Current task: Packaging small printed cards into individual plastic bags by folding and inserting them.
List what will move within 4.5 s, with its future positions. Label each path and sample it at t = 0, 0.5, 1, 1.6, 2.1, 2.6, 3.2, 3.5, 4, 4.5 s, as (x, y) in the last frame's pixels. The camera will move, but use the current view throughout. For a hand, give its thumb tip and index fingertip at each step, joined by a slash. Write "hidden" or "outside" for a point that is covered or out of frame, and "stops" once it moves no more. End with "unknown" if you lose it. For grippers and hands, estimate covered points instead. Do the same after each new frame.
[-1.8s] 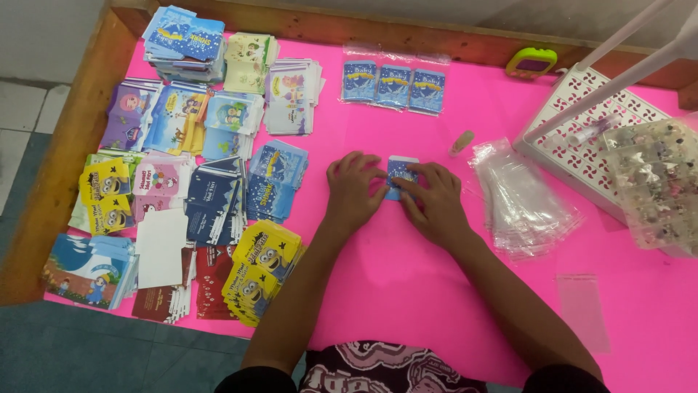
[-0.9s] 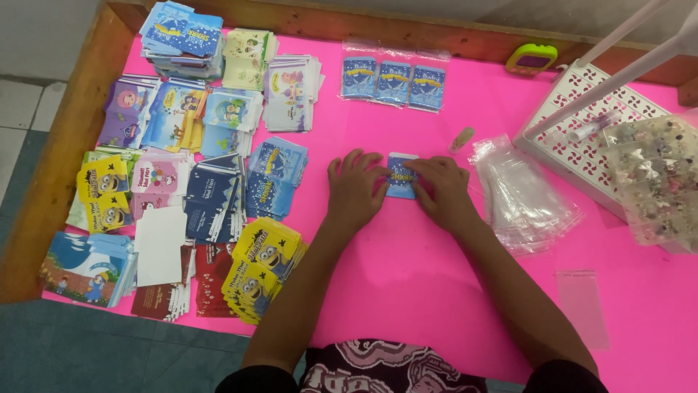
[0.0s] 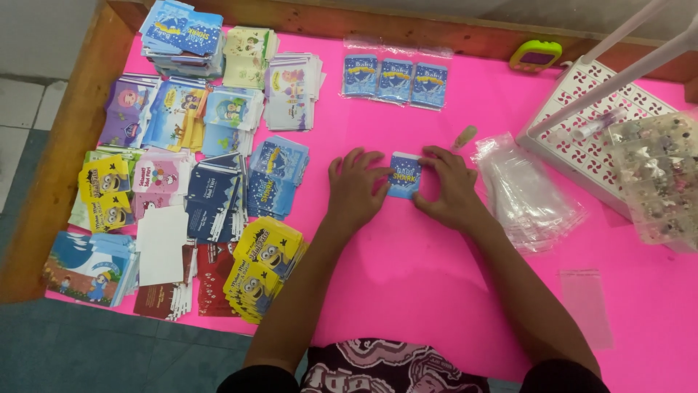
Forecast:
small glue bottle: (464, 138) (464, 138) (464, 138) (464, 138) (464, 138) (464, 138) (464, 138) (464, 138) (464, 138) (444, 167)
left hand: (386, 186)/(392, 175) (386, 187)/(393, 174) (386, 188)/(393, 174) (387, 188)/(393, 174) (395, 185)/(385, 179) (393, 189)/(405, 170) (402, 181)/(397, 164) (402, 194)/(397, 165) (385, 178)/(384, 170) (378, 171)/(375, 167)
right hand: (415, 197)/(419, 164) (415, 203)/(421, 199) (425, 177)/(425, 160) (412, 195)/(423, 200) (415, 192)/(410, 181) (420, 184)/(417, 178) (406, 199)/(408, 183) (420, 181)/(419, 179) (437, 166)/(455, 137) (434, 168)/(437, 153)

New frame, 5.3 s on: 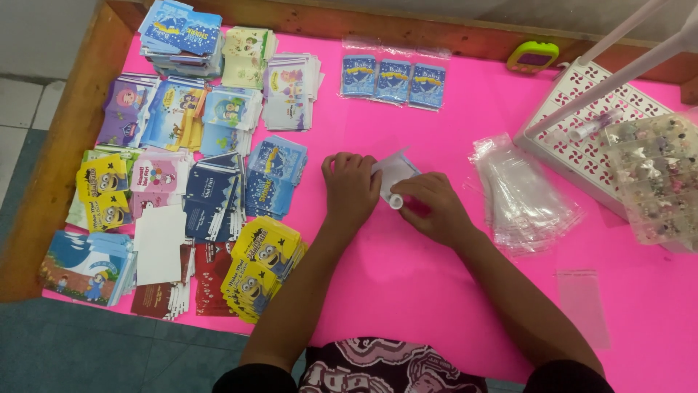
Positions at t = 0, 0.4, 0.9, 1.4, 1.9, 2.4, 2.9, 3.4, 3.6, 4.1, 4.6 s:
small glue bottle: (397, 201) (422, 174) (414, 176) (400, 187) (397, 194) (394, 201) (407, 193) (422, 171) (423, 167) (401, 188) (407, 191)
right hand: (397, 205)/(393, 192) (406, 182)/(424, 170) (420, 178)/(413, 162) (410, 193)/(400, 180) (406, 198)/(396, 185) (400, 204)/(391, 192) (397, 201)/(404, 186) (411, 176)/(421, 166) (415, 175)/(418, 158) (407, 188)/(397, 174) (397, 199)/(403, 188)

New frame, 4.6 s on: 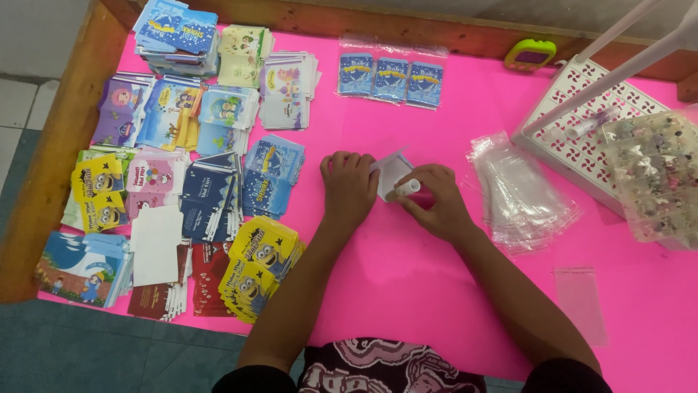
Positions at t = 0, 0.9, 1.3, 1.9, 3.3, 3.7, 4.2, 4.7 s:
small glue bottle: (405, 190) (406, 180) (405, 193) (415, 188) (413, 186) (409, 193) (420, 179) (437, 167)
right hand: (395, 199)/(402, 187) (410, 186)/(404, 166) (401, 204)/(396, 188) (403, 194)/(413, 182) (404, 193)/(401, 177) (400, 200)/(408, 187) (407, 182)/(420, 174) (424, 168)/(427, 153)

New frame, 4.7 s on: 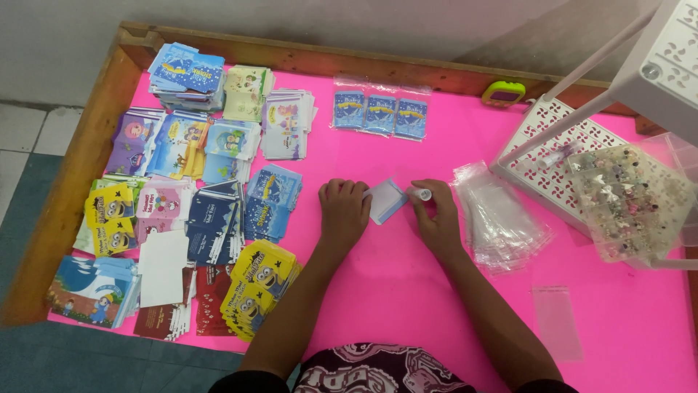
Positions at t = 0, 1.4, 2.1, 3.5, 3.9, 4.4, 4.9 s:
small glue bottle: (421, 194) (396, 219) (426, 196) (432, 184) stops
left hand: (367, 196)/(364, 191) (366, 196)/(363, 192) (372, 199)/(365, 194) (388, 212)/(387, 203) (386, 215)/(390, 204) (381, 216)/(383, 199) (383, 219)/(384, 207)
right hand: (410, 195)/(412, 182) (388, 226)/(396, 213) (414, 195)/(427, 189) (424, 191)/(437, 168) (424, 199)/(435, 181) (396, 215)/(401, 198) (395, 219)/(405, 198)

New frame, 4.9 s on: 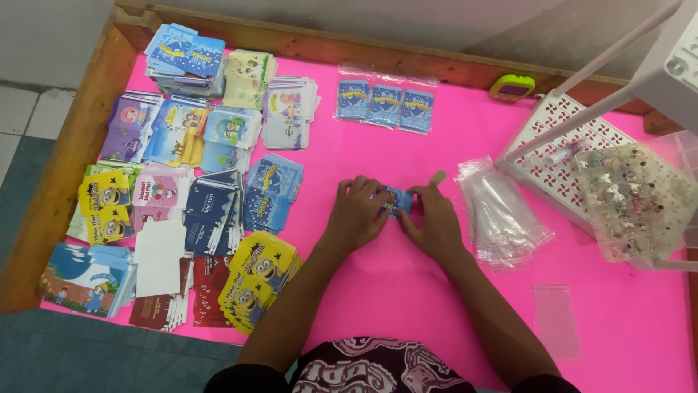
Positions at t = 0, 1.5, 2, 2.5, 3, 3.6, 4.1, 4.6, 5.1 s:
blue Baby Shark card: (394, 202) (402, 207) (397, 199) (394, 196) (395, 193) (403, 212) (396, 194) (407, 210) (399, 223)
clear plastic bag: hidden hidden hidden (496, 194) (490, 187) (409, 188) (422, 198) (418, 186) (399, 199)
left hand: (386, 212)/(387, 200) (395, 210)/(393, 206) (391, 203)/(387, 203) (389, 200)/(383, 201) (389, 197)/(386, 198) (399, 212)/(409, 206) (396, 198)/(397, 194) (389, 189)/(402, 189) (394, 195)/(399, 194)
right hand: (398, 213)/(409, 192) (410, 210)/(414, 207) (449, 194)/(451, 197) (496, 192)/(510, 192) (518, 187)/(519, 192) (422, 210)/(435, 212) (425, 214)/(429, 207) (415, 213)/(419, 212) (412, 223)/(414, 221)

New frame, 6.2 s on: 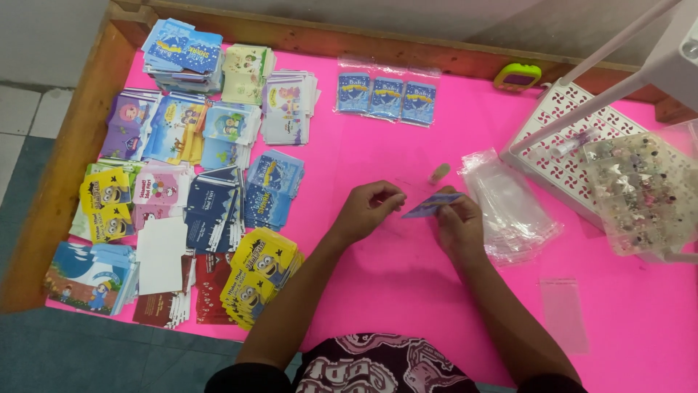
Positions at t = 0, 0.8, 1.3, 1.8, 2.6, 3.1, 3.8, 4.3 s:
blue Baby Shark card: (432, 204) (430, 187) (416, 211) (408, 217) (421, 104) (421, 103) (421, 103) (415, 101)
clear plastic bag: (420, 198) (424, 193) (414, 214) (407, 215) (422, 100) (421, 99) (421, 99) (415, 97)
left hand: (403, 197)/(406, 195) (410, 205)/(410, 199) (411, 208)/(412, 205) (392, 183)/(399, 179) (397, 189)/(400, 186) (398, 192)/(400, 189) stops
right hand: (437, 206)/(439, 207) (434, 196)/(436, 201) (429, 208)/(431, 186) (416, 215)/(425, 205) (430, 109)/(430, 93) (418, 104)/(420, 86) (429, 106)/(433, 91) (410, 111)/(404, 89)

